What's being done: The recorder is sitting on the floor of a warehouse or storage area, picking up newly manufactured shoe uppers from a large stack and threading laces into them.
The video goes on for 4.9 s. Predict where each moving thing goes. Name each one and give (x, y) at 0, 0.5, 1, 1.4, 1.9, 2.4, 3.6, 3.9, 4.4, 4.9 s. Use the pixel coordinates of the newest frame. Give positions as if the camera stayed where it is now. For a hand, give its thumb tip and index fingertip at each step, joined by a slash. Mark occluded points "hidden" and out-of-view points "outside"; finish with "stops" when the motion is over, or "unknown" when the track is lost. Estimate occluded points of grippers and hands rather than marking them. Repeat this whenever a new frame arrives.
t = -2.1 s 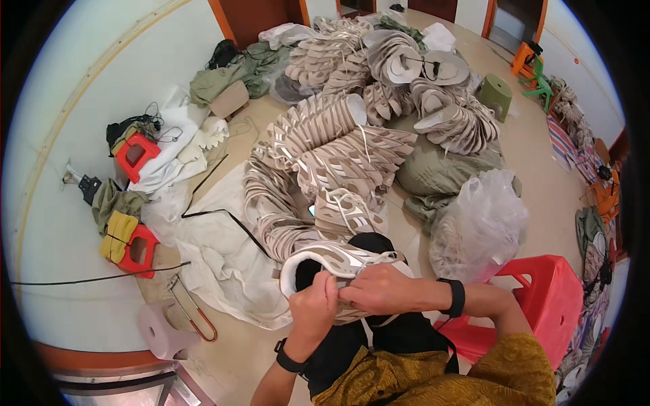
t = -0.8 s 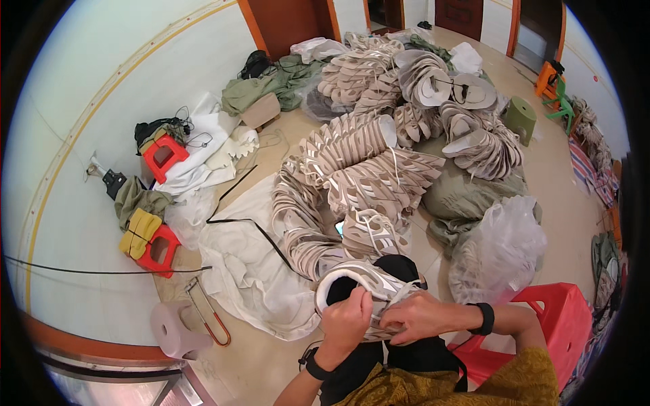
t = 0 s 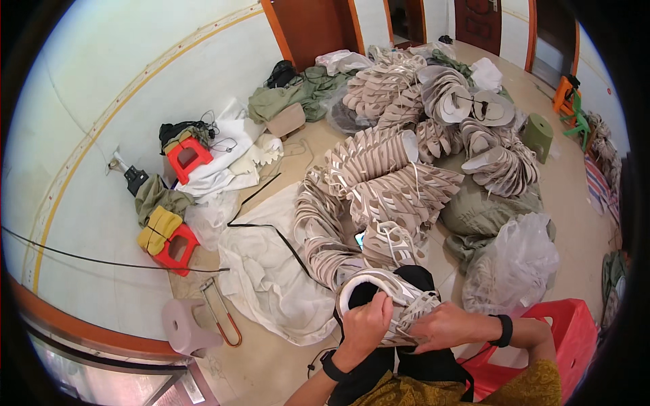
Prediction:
off-white flat shoelace: (412, 313) (408, 331) (409, 345) (416, 327) (409, 331) (438, 332) (431, 342) (420, 329) (406, 340) (415, 338)
left hand: (389, 300)/(385, 300) (389, 301)/(384, 302) (392, 307)/(386, 304) (406, 352)/(410, 339) (406, 338)/(412, 332) (430, 340)/(436, 329) (375, 323)/(372, 308) stops
right hand: (418, 351)/(420, 341) (421, 366)/(413, 356) (430, 375)/(424, 368) (427, 359)/(423, 350) (417, 329)/(403, 316) (415, 342)/(408, 327) (509, 387)/(505, 389) (445, 365)/(438, 355) (395, 324)/(387, 313) outside

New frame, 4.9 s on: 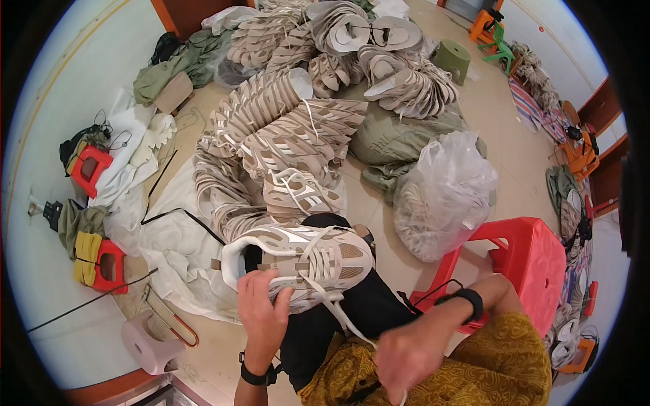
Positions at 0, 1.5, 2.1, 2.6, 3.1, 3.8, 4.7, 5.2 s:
beige and white shoe upper: (297, 264) (290, 263) (287, 269) (293, 277) (303, 277) (296, 274) (298, 280) (302, 278)
off-white flat shoelace: (337, 307) (318, 289) (316, 288) (311, 300) (325, 305) (310, 304) (319, 301) (319, 300)
left hand: (287, 290)/(275, 275) (279, 263)/(268, 249) (294, 271)/(278, 253) (287, 244)/(288, 258) (312, 258)/(302, 259) (298, 256)/(289, 257) unknown
right hand: (397, 395)/(388, 403) (325, 245)/(314, 242) (321, 271)/(313, 278) (327, 281)/(317, 291) (350, 288)/(334, 298) (336, 284)/(323, 294) (343, 282)/(331, 290) (342, 284)/(332, 291)

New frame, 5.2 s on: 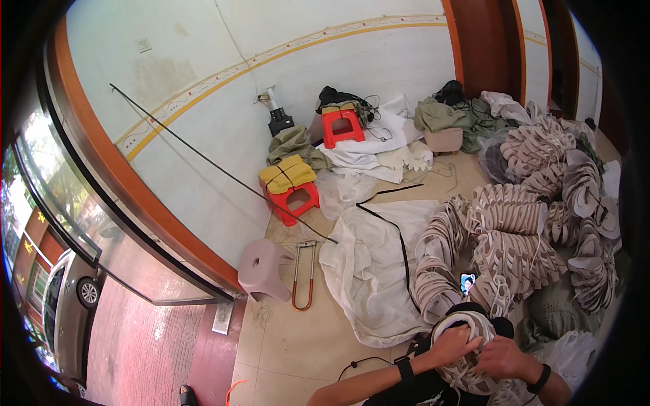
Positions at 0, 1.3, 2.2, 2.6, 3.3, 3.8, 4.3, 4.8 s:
beige and white shoe upper: (467, 349) (467, 349) (466, 348) (467, 349) (495, 318) (499, 315) (490, 320) (489, 327)
off-white flat shoelace: (465, 369) (457, 375) (456, 373) (455, 377) (495, 339) (499, 338) (490, 347) (490, 346)
left hand: (478, 340)/(470, 335) (478, 339)/(469, 335) (474, 342)/(474, 336) (474, 343)/(469, 336) (478, 313)/(476, 314) (483, 309)/(481, 310) (495, 315)/(490, 315) (493, 307)/(478, 313)
right hand: (486, 371)/(479, 370) (479, 378)/(471, 377) (472, 380)/(469, 379) (470, 378)/(469, 378) (499, 351)/(503, 346) (501, 330)/(511, 309) (502, 339)/(504, 316) (504, 327)/(504, 315)

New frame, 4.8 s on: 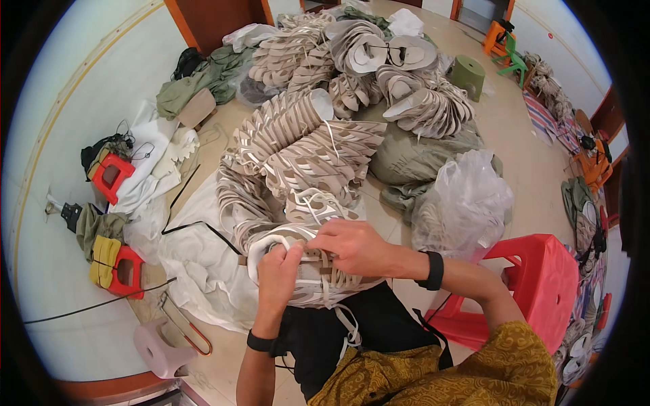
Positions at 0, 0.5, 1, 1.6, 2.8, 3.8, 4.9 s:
beige and white shoe upper: (313, 266) (318, 271) (314, 287) (302, 285) (332, 283) (334, 284) (345, 292)
off-white flat shoelace: (330, 284) (319, 273) (318, 290) (309, 305) (357, 295) (348, 303) (313, 299)
left hand: (298, 244)/(293, 259) (276, 248)/(277, 253) (328, 267)/(343, 259) (479, 325)/(465, 318) (336, 299)/(319, 283) (321, 313)/(314, 309) (328, 302)/(322, 292)
right hand: (330, 252)/(313, 246) (279, 242)/(267, 224) (284, 261)/(284, 255) (264, 271)/(262, 264) (336, 255)/(316, 235) (358, 285)/(342, 278) (345, 333)/(268, 256)

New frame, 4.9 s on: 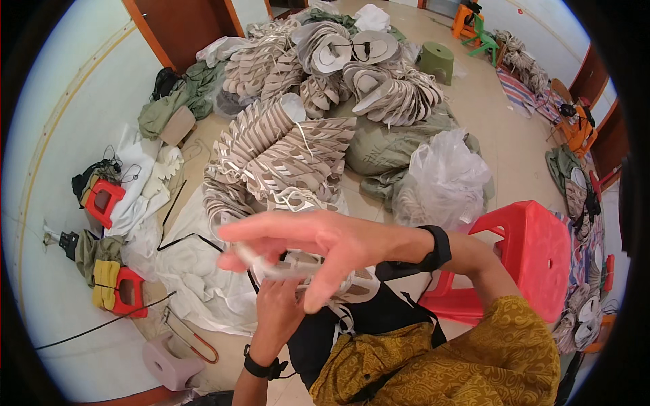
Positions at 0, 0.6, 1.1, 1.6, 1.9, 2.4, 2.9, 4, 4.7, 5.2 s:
beige and white shoe upper: (323, 276) (314, 270) (315, 276) (311, 269) (313, 269) (322, 283) (318, 282) (321, 268) (317, 275) (322, 270)
off-white flat shoelace: (272, 268) (322, 273) (281, 251) (290, 257) (297, 263) (321, 270) (325, 285) (340, 276) (338, 276) (339, 271)
left hand: (309, 288)/(301, 278) (309, 285)/(304, 277) (306, 268)/(295, 258) (294, 267)/(291, 269) (307, 291)/(296, 280) (306, 308)/(299, 297) (306, 307)/(300, 299) (308, 301)/(305, 291) (298, 294)/(299, 288) (294, 288)/(295, 283)
right hand: (303, 297)/(233, 237) (334, 259)/(308, 239) (287, 269)/(261, 263) (322, 277)/(319, 272) (321, 269)/(312, 262) (343, 297)/(318, 289) (349, 313)/(325, 304) (363, 280)/(358, 277) (357, 284)/(349, 283) (357, 285)/(349, 283)

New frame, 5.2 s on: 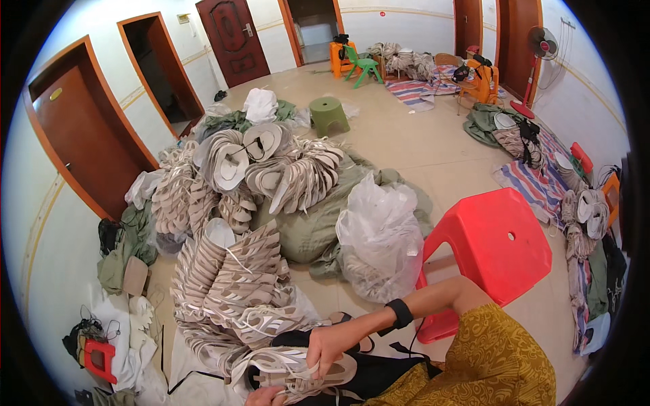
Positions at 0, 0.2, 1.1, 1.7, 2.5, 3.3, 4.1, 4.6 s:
beige and white shoe upper: (297, 371) (299, 374) (288, 378) (302, 368) (281, 374) (276, 376) (273, 372) (277, 369)
off-white flat shoelace: (303, 371) (315, 364) (324, 331) (362, 303) (303, 312) (284, 383) (274, 380) (285, 381)
left hand: (282, 394)/(281, 389) (284, 398)/(283, 392) (285, 401)/(283, 394) (308, 392)/(309, 384) (280, 392)/(278, 386) (290, 402)/(285, 399) (288, 394)/(284, 394) (291, 390)/(286, 387)
right hand: (323, 376)/(317, 376) (336, 368)/(322, 368) (365, 256)/(364, 269) (385, 216)/(370, 213) (346, 263)/(329, 241) (289, 372)/(288, 370) (302, 388)/(299, 383) (302, 389)/(302, 385)

